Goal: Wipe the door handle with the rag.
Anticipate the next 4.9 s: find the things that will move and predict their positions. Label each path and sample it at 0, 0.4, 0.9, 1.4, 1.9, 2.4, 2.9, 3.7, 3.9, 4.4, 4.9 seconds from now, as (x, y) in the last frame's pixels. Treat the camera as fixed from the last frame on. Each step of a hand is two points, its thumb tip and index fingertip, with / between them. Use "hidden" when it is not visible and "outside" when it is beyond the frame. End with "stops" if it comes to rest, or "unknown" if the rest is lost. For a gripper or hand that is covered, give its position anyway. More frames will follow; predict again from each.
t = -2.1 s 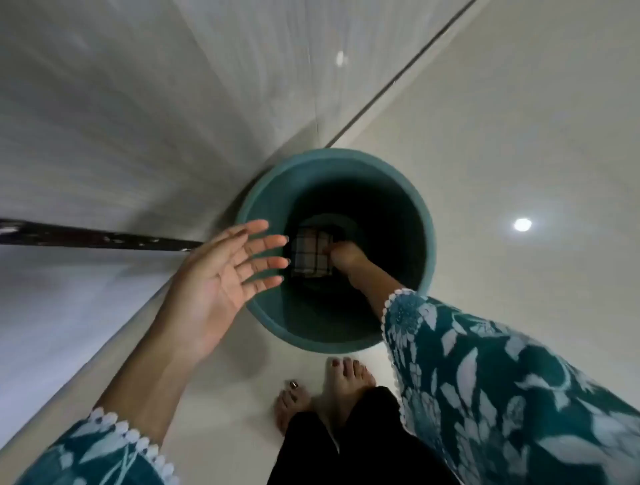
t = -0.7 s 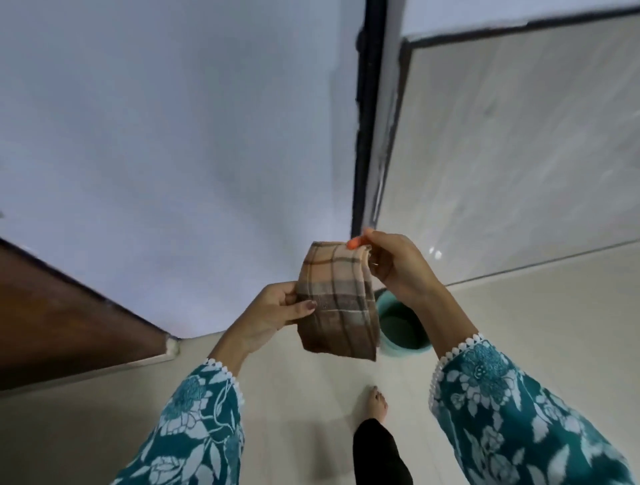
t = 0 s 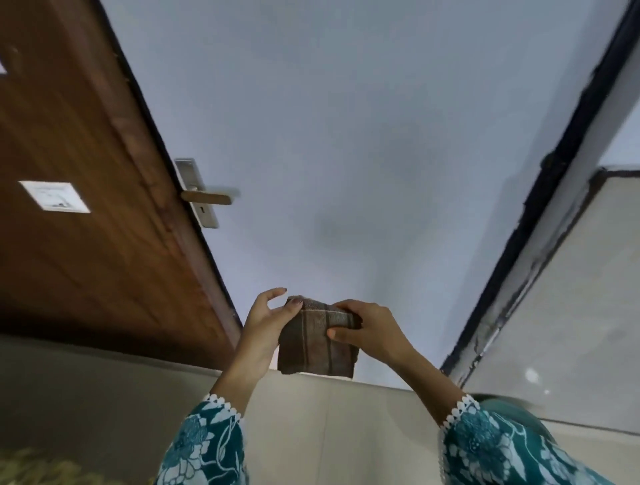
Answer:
brown plaid rag: (317, 338) (279, 307) (216, 250) (194, 230) (191, 236) (197, 183) (199, 187) (221, 190) (223, 191) (224, 193) (227, 195)
left hand: (303, 300)/(291, 289) (265, 302)/(255, 292) (169, 233)/(168, 229) (184, 220)/(191, 214) (188, 217)/(194, 207) (140, 155)/(119, 126) (145, 160)/(119, 131) stops
right hand: (329, 331)/(326, 308) (269, 289)/(270, 286) (213, 236)/(219, 231) (192, 210)/(191, 203) (187, 215)/(189, 201) (179, 190)/(176, 184) (184, 193)/(183, 187) (213, 200)/(208, 187) (224, 201)/(217, 188) (229, 204)/(218, 190) (232, 203)/(223, 189)

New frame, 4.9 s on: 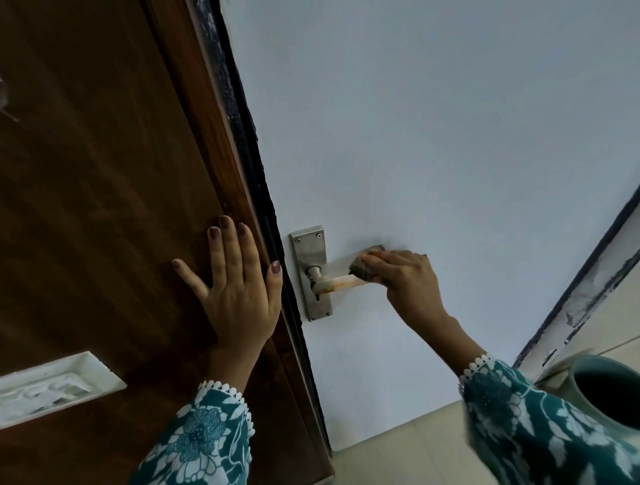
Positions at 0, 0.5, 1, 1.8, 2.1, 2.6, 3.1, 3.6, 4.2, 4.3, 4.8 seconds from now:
brown plaid rag: (372, 263) (375, 266) (373, 267) (389, 298) (386, 293) (385, 316) (355, 313) (352, 314) (315, 327) (311, 328) (310, 334)
left hand: (272, 257)/(238, 221) (271, 258)/(236, 221) (271, 258)/(235, 223) (272, 257)/(238, 222) (272, 257)/(237, 222) (271, 256)/(236, 222) (272, 260)/(239, 227) (276, 264)/(242, 231) stops
right hand: (382, 273)/(367, 256) (377, 273)/(370, 254) (381, 276)/(370, 255) (394, 276)/(385, 258) (392, 276)/(383, 256) (406, 299)/(402, 284) (378, 295)/(370, 281) (373, 297)/(362, 284) (329, 300)/(310, 298) (321, 301)/(299, 305) (311, 317)/(299, 302)

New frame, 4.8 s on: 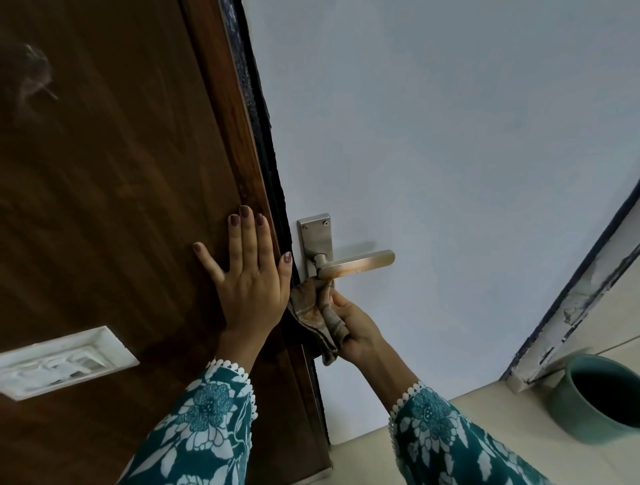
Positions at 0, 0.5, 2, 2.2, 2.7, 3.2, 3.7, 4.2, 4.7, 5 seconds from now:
brown plaid rag: (315, 318) (325, 250) (353, 253) (387, 248) (355, 252) (348, 253) (387, 247) (345, 253) (382, 261) (341, 269)
right hand: (316, 301)/(305, 288) (341, 253)/(328, 237) (335, 270)/(321, 253) (374, 261)/(367, 244) (342, 266)/(323, 252) (328, 270)/(313, 255) (377, 259)/(369, 242) (315, 272)/(302, 263) (374, 260)/(366, 246) (323, 278)/(323, 261)

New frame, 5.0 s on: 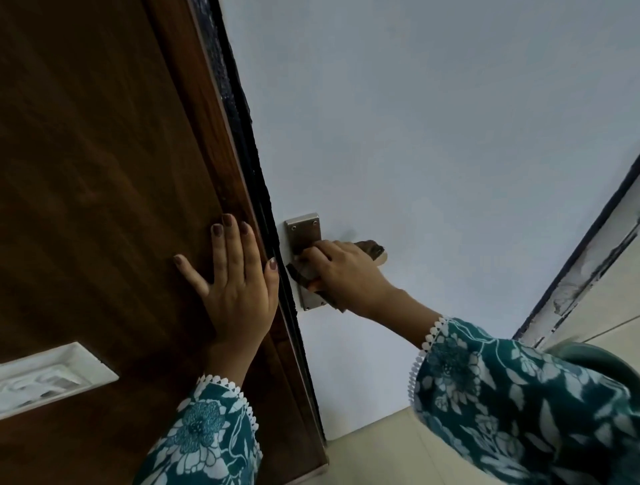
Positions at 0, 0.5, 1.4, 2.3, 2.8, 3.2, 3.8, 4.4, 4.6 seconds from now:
brown plaid rag: (332, 270) (374, 267) (363, 273) (326, 288) (363, 279) (321, 294) (373, 340) (354, 315) (336, 275)
left hand: (268, 254)/(241, 223) (268, 255)/(242, 223) (268, 256)/(239, 221) (267, 255)/(238, 222) (268, 255)/(240, 222) (268, 254)/(239, 221) (364, 327)/(347, 286) (337, 312)/(339, 308) (283, 277)/(284, 262)
right hand: (314, 280)/(313, 262) (368, 266)/(361, 245) (380, 256)/(370, 257) (350, 269)/(335, 263) (381, 261)/(371, 256) (333, 276)/(322, 269) (375, 322)/(361, 308) (373, 299)/(366, 280) (359, 253)/(351, 233)

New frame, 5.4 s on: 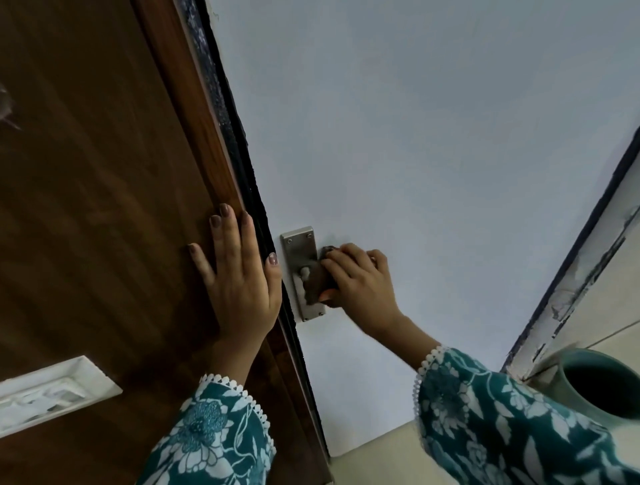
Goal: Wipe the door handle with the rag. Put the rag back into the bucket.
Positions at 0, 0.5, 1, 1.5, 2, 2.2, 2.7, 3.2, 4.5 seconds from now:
brown plaid rag: (326, 277) (313, 289) (321, 282) (365, 277) (342, 294) (324, 298) (384, 338) (492, 305) outside
left hand: (266, 249)/(237, 212) (272, 247)/(238, 211) (269, 245)/(237, 212) (271, 246)/(239, 215) (275, 245)/(240, 217) (274, 244)/(240, 214) (361, 334)/(350, 294) (478, 292)/(485, 299) outside
right hand: (320, 290)/(330, 262) (315, 308)/(324, 279) (326, 295)/(330, 276) (361, 281)/(357, 264) (357, 273)/(332, 269) (337, 281)/(317, 278) (394, 307)/(370, 314) (541, 276)/(510, 284) outside

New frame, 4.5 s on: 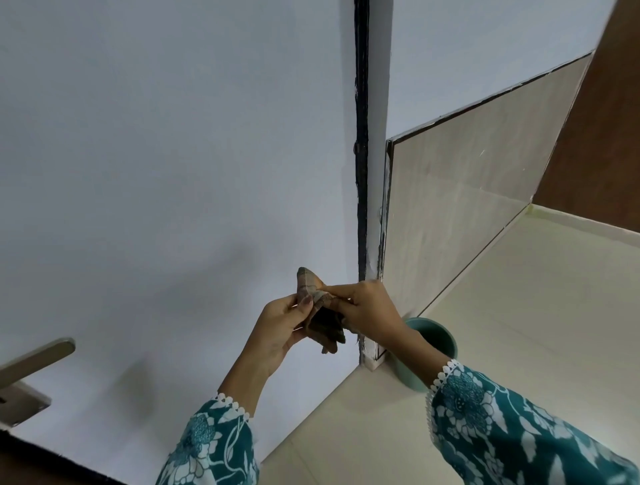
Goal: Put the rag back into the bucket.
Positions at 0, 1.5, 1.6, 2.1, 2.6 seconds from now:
brown plaid rag: (320, 310) (467, 300) (472, 291) (467, 275) (442, 293)
left hand: (312, 298)/(319, 299) (451, 290)/(438, 295) (465, 278)/(443, 288) (456, 279)/(461, 274) (434, 292)/(432, 292)
right hand: (324, 294)/(317, 286) (476, 302)/(476, 298) (478, 291)/(478, 287) (485, 268)/(475, 263) (456, 283)/(450, 293)

